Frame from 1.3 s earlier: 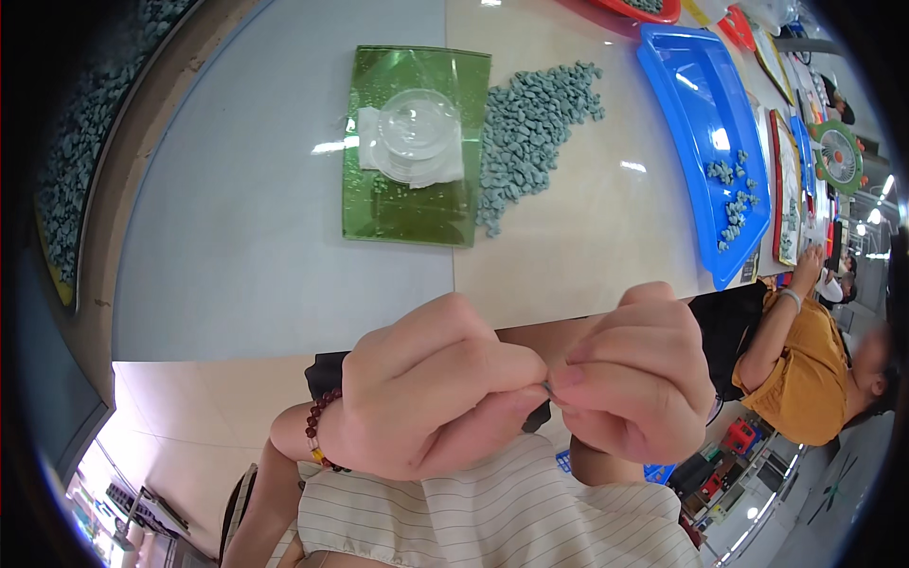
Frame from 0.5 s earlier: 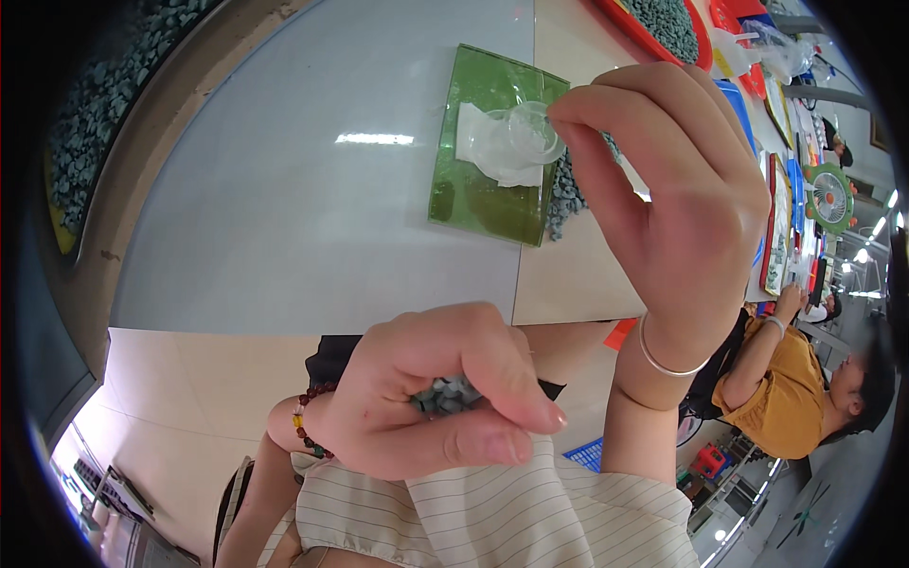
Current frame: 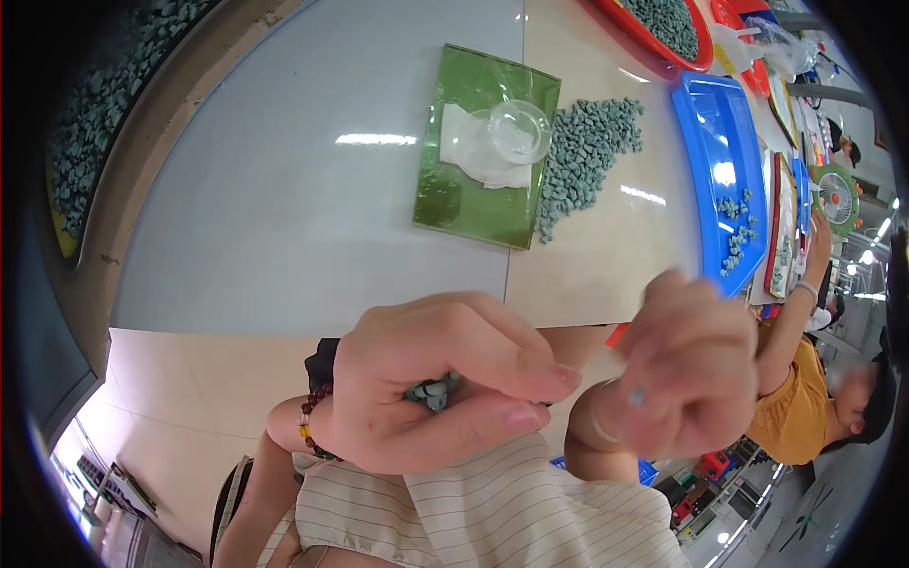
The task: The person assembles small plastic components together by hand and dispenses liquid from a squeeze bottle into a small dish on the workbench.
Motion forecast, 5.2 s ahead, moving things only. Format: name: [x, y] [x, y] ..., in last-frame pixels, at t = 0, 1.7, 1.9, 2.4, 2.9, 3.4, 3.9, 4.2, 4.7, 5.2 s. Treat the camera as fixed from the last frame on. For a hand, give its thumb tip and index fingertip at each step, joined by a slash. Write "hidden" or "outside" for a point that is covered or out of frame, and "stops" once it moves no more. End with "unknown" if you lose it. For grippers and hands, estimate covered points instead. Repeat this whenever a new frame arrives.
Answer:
handful of grey-green plastic parts: [430, 393] [436, 352] [412, 386] [445, 365] [489, 388] [528, 395] [505, 390] [488, 386] [453, 378] [476, 363]
small grey-green plastic part: hidden hidden hidden [595, 203] [599, 272] [595, 374] [578, 371] [625, 184] [538, 121] [627, 369]
left hand: [526, 412]/[541, 374] [388, 240]/[450, 254] [334, 254]/[417, 345] [449, 298]/[488, 364] [566, 394]/[561, 380] [578, 372]/[579, 373] [552, 368]/[560, 367] [529, 392]/[555, 415] [552, 425]/[558, 378] [561, 404]/[547, 355]
right hand: [602, 381]/[639, 368] [735, 234]/[744, 223] [634, 224]/[642, 210] [618, 223]/[624, 209] [615, 345]/[642, 333] [583, 369]/[609, 362] [566, 372]/[596, 358] [638, 196]/[661, 190] [583, 128]/[590, 115] [617, 367]/[620, 347]

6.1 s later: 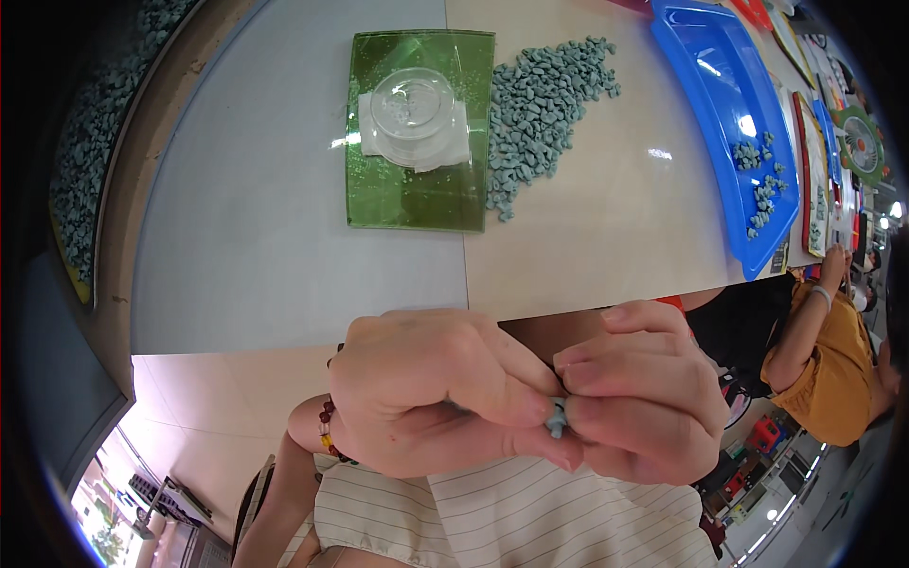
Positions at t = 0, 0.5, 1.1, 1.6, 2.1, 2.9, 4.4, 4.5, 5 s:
handful of grey-green plastic parts: [453, 389] [475, 396] [368, 363] [400, 395] [423, 392] [459, 386] [398, 421] [395, 414] [412, 422]
small grey-green plastic part: [558, 416] [572, 441] hidden hidden hidden hidden hidden hidden hidden
small grey-green plastic part: hidden hidden hidden hidden [568, 388] [510, 87] hidden hidden hidden
left hand: [562, 461]/[532, 414] [563, 478]/[555, 408] [351, 263]/[378, 297] [459, 388]/[476, 396] [545, 407]/[542, 406] [502, 406]/[509, 412] [468, 499]/[472, 451] [465, 491]/[464, 442] [471, 498]/[478, 455]
right hand: [559, 418]/[595, 400] [560, 467]/[596, 403] [650, 213]/[654, 188] [580, 259]/[588, 245] [549, 390]/[570, 384] [568, 107]/[570, 89] [503, 82]/[446, 31] [476, 72]/[423, 39] [455, 90]/[394, 70]

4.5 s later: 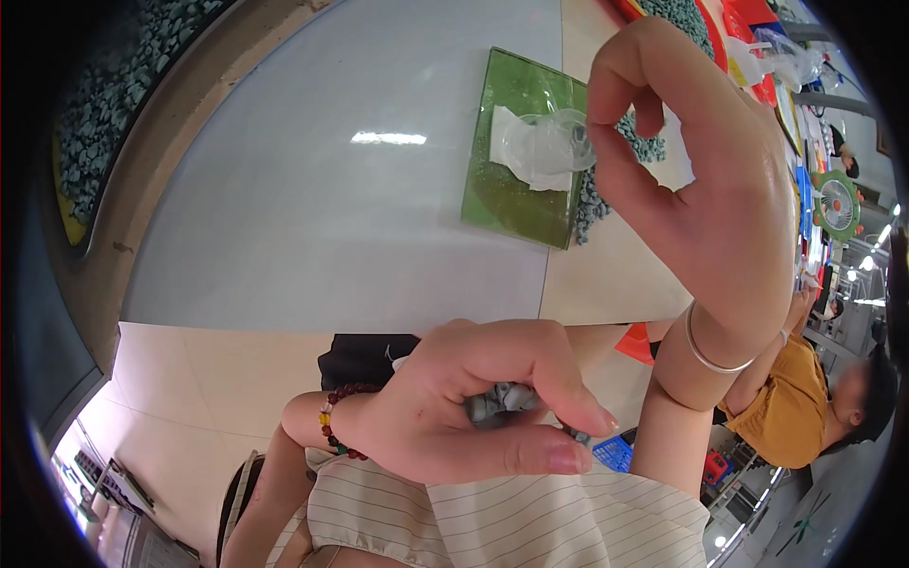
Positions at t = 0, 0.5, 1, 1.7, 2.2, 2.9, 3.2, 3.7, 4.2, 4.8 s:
handful of grey-green plastic parts: [498, 402] [508, 410] [507, 409] [487, 379] [494, 369] [525, 384] [517, 383] [472, 395] [457, 396] [517, 385]
small grey-green plastic part: hidden hidden hidden [580, 246] [593, 292] [612, 380] [608, 379] [637, 148] [605, 142] [641, 390]
left hand: [565, 466]/[573, 420] [561, 475]/[581, 431] [562, 468]/[581, 430] [570, 444]/[565, 392] [564, 362]/[574, 352] [605, 390]/[580, 378] [608, 388]/[573, 375] [564, 401]/[581, 381] [554, 409]/[572, 388] [601, 415]/[595, 371]
right hand: [626, 133]/[628, 104] [616, 143]/[618, 122] [658, 178]/[676, 175] [605, 269]/[613, 246] [610, 311]/[638, 308] [606, 382]/[631, 364] [600, 382]/[632, 364] [672, 159]/[691, 152] [653, 156]/[657, 141] [629, 391]/[650, 370]

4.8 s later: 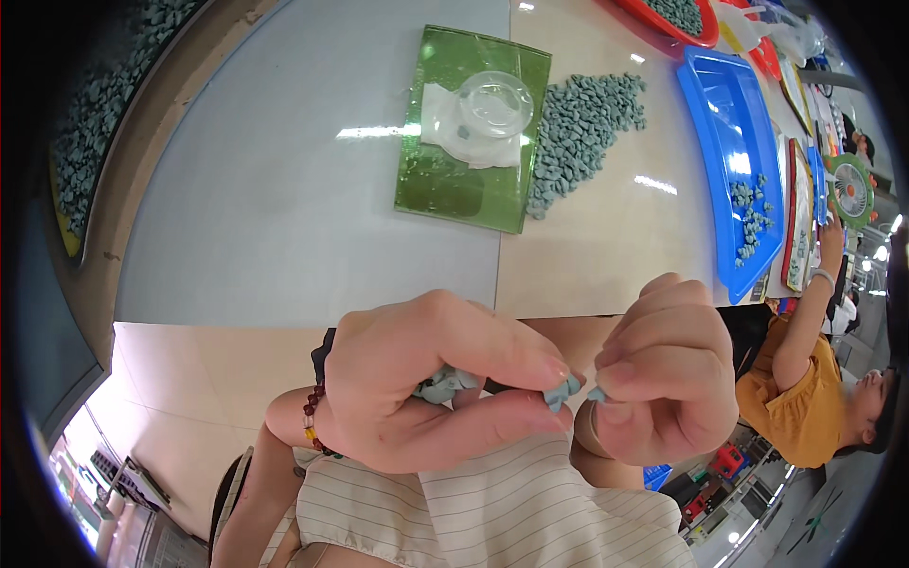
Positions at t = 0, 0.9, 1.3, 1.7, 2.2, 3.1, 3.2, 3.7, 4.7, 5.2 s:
handful of grey-green plastic parts: [445, 383] [490, 364] [476, 417] [479, 394] [477, 328] [439, 370] [431, 368] [423, 371] [474, 394] [493, 375]
small grey-green plastic part: [596, 395] [591, 399] [778, 247] hidden hidden hidden hidden hidden hidden hidden
small grey-green plastic part: hidden hidden hidden hidden hidden [539, 233] [547, 232] [564, 220] [581, 380] [602, 117]
left hand: [549, 421]/[534, 370] [571, 414]/[576, 363] [503, 349]/[502, 418] [503, 320]/[546, 354] [472, 338]/[531, 334] [502, 368]/[515, 380] [499, 371]/[505, 377] [493, 369]/[502, 369] [552, 389]/[547, 389] [546, 382]/[574, 355]
right hand: [579, 396]/[610, 371] [565, 419]/[624, 345] [760, 257]/[775, 236] [681, 192]/[686, 170] [635, 182]/[640, 170] [574, 246]/[571, 231] [583, 245]/[580, 229] [601, 239]/[597, 223] [567, 395]/[601, 364] [642, 148]/[652, 124]

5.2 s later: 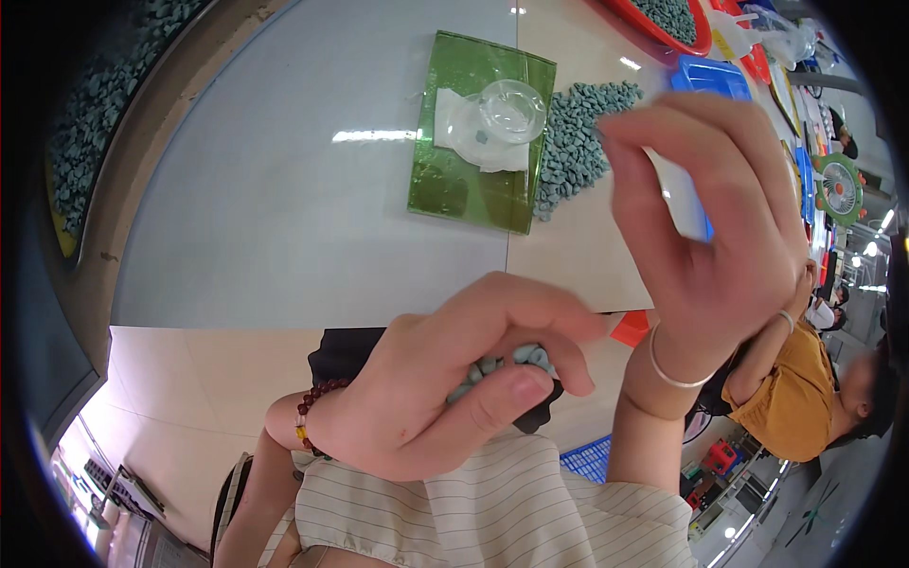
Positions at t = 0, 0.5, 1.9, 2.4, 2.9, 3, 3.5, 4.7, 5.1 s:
handful of grey-green plastic parts: [500, 366] [417, 381] [437, 376] [431, 371] [445, 391] [444, 391] [440, 382] [486, 380] [432, 343]
small grey-green plastic part: [598, 124] [522, 115] [562, 376] [553, 394] [571, 418] [569, 417] [563, 406] [596, 411] [778, 233]
left hand: [551, 370]/[575, 345] [513, 425]/[511, 383] [552, 409]/[527, 377] [539, 408]/[515, 383] [552, 436]/[547, 406] [551, 436]/[546, 406] [550, 425]/[535, 392] [576, 439]/[580, 394] [424, 256]/[450, 333]
right hand: [634, 152]/[644, 130] [567, 130]/[546, 107] [549, 394]/[590, 365] [553, 402]/[577, 385] [563, 417]/[597, 397] [566, 417]/[595, 397] [557, 408]/[590, 392] [571, 419]/[612, 394] [768, 241]/[781, 223]

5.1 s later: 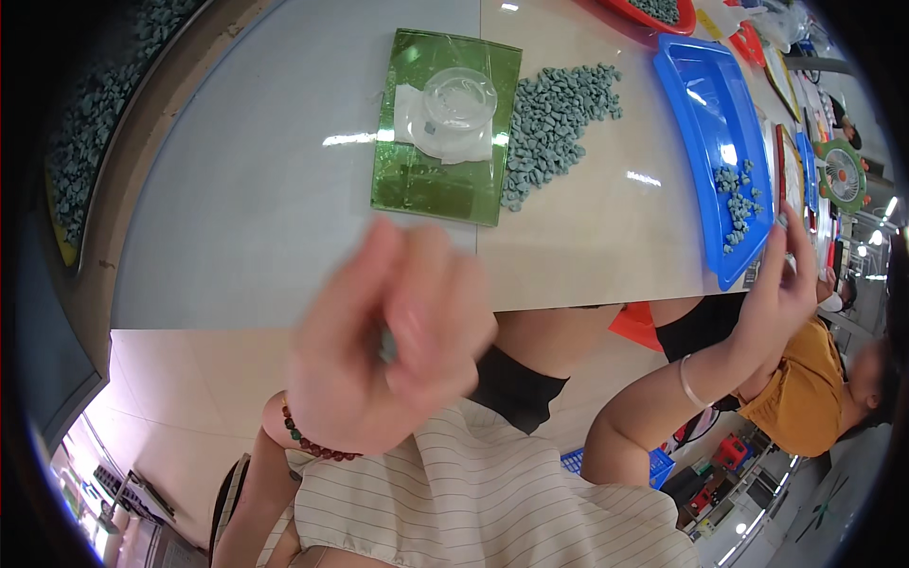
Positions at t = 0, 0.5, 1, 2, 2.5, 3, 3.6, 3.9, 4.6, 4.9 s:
handful of grey-green plastic parts: [388, 346] [422, 346] [454, 345] [462, 353] [466, 366] hidden hidden hidden [409, 400] [398, 392]
small grey-green plastic part: hidden hidden [598, 151] [603, 146] [597, 237] [574, 366] [568, 386] [542, 392] [461, 81] [483, 117]
left hand: [378, 255]/[407, 336] [365, 301]/[433, 328] [491, 362]/[526, 385] [501, 367]/[534, 388] [528, 377]/[551, 387] [548, 367]/[544, 362] [537, 386]/[539, 383] [508, 387]/[514, 378] [490, 465]/[508, 433] [483, 436]/[497, 391]
right hand: [772, 228]/[785, 209] [613, 167]/[610, 144] [618, 164]/[621, 152] [627, 155]/[624, 143] [645, 199]/[654, 187] [550, 362]/[580, 356] [555, 402]/[588, 367] [530, 391]/[569, 368] [508, 70]/[489, 54] [525, 101]/[514, 78]

